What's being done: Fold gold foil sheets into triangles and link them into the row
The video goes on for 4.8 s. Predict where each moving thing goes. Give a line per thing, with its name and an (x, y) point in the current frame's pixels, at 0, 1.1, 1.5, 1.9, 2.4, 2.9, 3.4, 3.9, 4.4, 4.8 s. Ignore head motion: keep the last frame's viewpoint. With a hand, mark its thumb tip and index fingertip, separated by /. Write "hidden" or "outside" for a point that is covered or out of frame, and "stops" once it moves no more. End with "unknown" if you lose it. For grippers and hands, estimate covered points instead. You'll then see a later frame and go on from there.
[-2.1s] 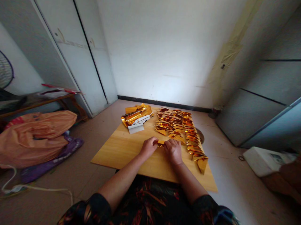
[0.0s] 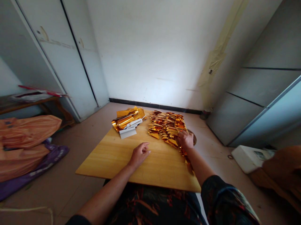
gold foil sheet with white back: hidden (123, 119) (124, 119) (124, 119) (128, 120) (126, 121) (141, 130) (141, 146) (144, 160) (146, 164)
left hand: (149, 151)/(149, 144) (128, 125)/(128, 125) (127, 127)/(128, 127) (125, 125)/(127, 126) (125, 123)/(124, 123) (123, 121)/(121, 118) (137, 131)/(135, 131) (131, 146)/(134, 141) (135, 159)/(140, 154) (140, 172)/(142, 170)
right hand: (179, 136)/(179, 137) (152, 152)/(152, 155) (152, 151)/(152, 155) (152, 152)/(152, 155) (152, 152)/(152, 155) (152, 152)/(152, 155) (144, 154)/(148, 137) (154, 146)/(149, 139) (153, 153)/(146, 148) (157, 156)/(151, 151)

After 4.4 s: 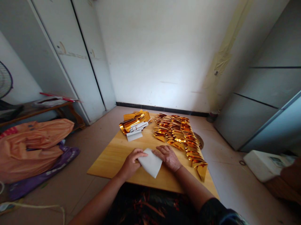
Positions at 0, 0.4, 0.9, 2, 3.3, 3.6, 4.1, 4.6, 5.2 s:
gold foil sheet with white back: (150, 162) (153, 167) (152, 157) (154, 150) stops
left hand: (142, 162)/(147, 156) (147, 175)/(149, 173) (150, 162)/(152, 162) (148, 149)/(151, 141) (150, 148)/(153, 146) (152, 151)/(152, 153) (151, 153)/(153, 150) (150, 155)/(154, 150) (146, 153)/(153, 151)
right hand: (159, 156)/(152, 151) (163, 159)/(157, 154) (161, 160)/(157, 159) (160, 146)/(160, 148) (159, 146)/(162, 145) (158, 150)/(157, 149) (157, 153)/(157, 153) (158, 155)/(157, 153) (164, 154)/(159, 152)

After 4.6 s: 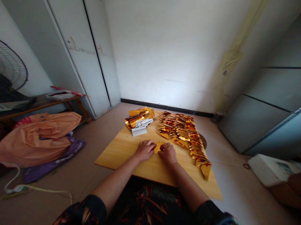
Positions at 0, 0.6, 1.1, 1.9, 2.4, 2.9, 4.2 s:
left hand: (153, 151)/(157, 146) (150, 149)/(156, 148) (153, 153)/(156, 146) (153, 142)/(152, 144) (153, 141)/(152, 143) (154, 141)/(152, 142) (152, 148)/(155, 149)
right hand: (161, 151)/(161, 150) (167, 151)/(162, 149) (164, 154)/(162, 152) (163, 143)/(163, 144) (164, 142)/(164, 143) (164, 142)/(164, 142) (162, 144)/(162, 145)

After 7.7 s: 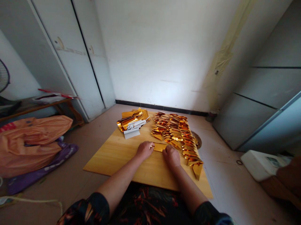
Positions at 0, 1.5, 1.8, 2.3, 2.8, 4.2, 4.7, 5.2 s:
left hand: (152, 147)/(154, 147) (152, 147)/(154, 148) (154, 148)/(154, 150) (154, 151)/(153, 153) (153, 153)/(154, 152) (152, 150)/(152, 153) (151, 150)/(155, 149) (153, 154)/(153, 157)
right hand: (166, 150)/(166, 152) (165, 148)/(167, 149) (165, 147)/(166, 147) (164, 149)/(163, 150) (157, 149)/(163, 147) (168, 150)/(166, 146) (165, 150)/(164, 149) (165, 153)/(163, 151)

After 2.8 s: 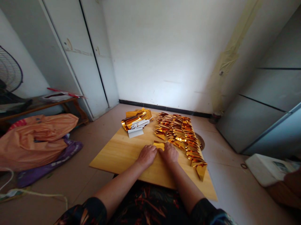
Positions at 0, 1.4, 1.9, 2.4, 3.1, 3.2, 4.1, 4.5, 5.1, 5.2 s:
gold foil sheet with white back: (159, 146) (161, 147) (160, 148) (160, 150) (159, 149) (160, 149) (159, 153) (160, 155) stops
left hand: (156, 152)/(157, 152) (155, 149)/(155, 152) (154, 150)/(158, 149) (156, 154)/(156, 156) (153, 152)/(157, 145) (154, 152)/(157, 147) (151, 154)/(156, 155) (153, 156)/(154, 157) (156, 155)/(158, 157) (156, 156)/(159, 156)
right hand: (160, 148)/(165, 147) (171, 150)/(169, 146) (168, 150)/(167, 149) (168, 153)/(166, 151) (166, 153)/(165, 151) (166, 153)/(165, 150) (167, 163)/(165, 161) (163, 166)/(165, 164) (167, 152)/(166, 147) (166, 152)/(166, 147)

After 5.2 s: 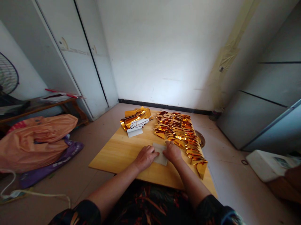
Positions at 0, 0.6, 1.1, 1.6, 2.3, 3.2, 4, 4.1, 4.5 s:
left hand: (156, 155)/(159, 155) (155, 155)/(155, 157) (155, 155)/(156, 156) (154, 158)/(160, 156) (159, 162)/(159, 159) (158, 160)/(160, 159) (158, 164)/(162, 161) (158, 165)/(162, 162) (161, 161)/(160, 162)
right hand: (166, 151)/(166, 145) (163, 153)/(160, 151) (161, 156)/(160, 156) (168, 163)/(164, 161) (164, 161)/(164, 162) (164, 156)/(165, 159) (165, 156)/(165, 158) (165, 156)/(165, 158) (168, 156)/(165, 156)

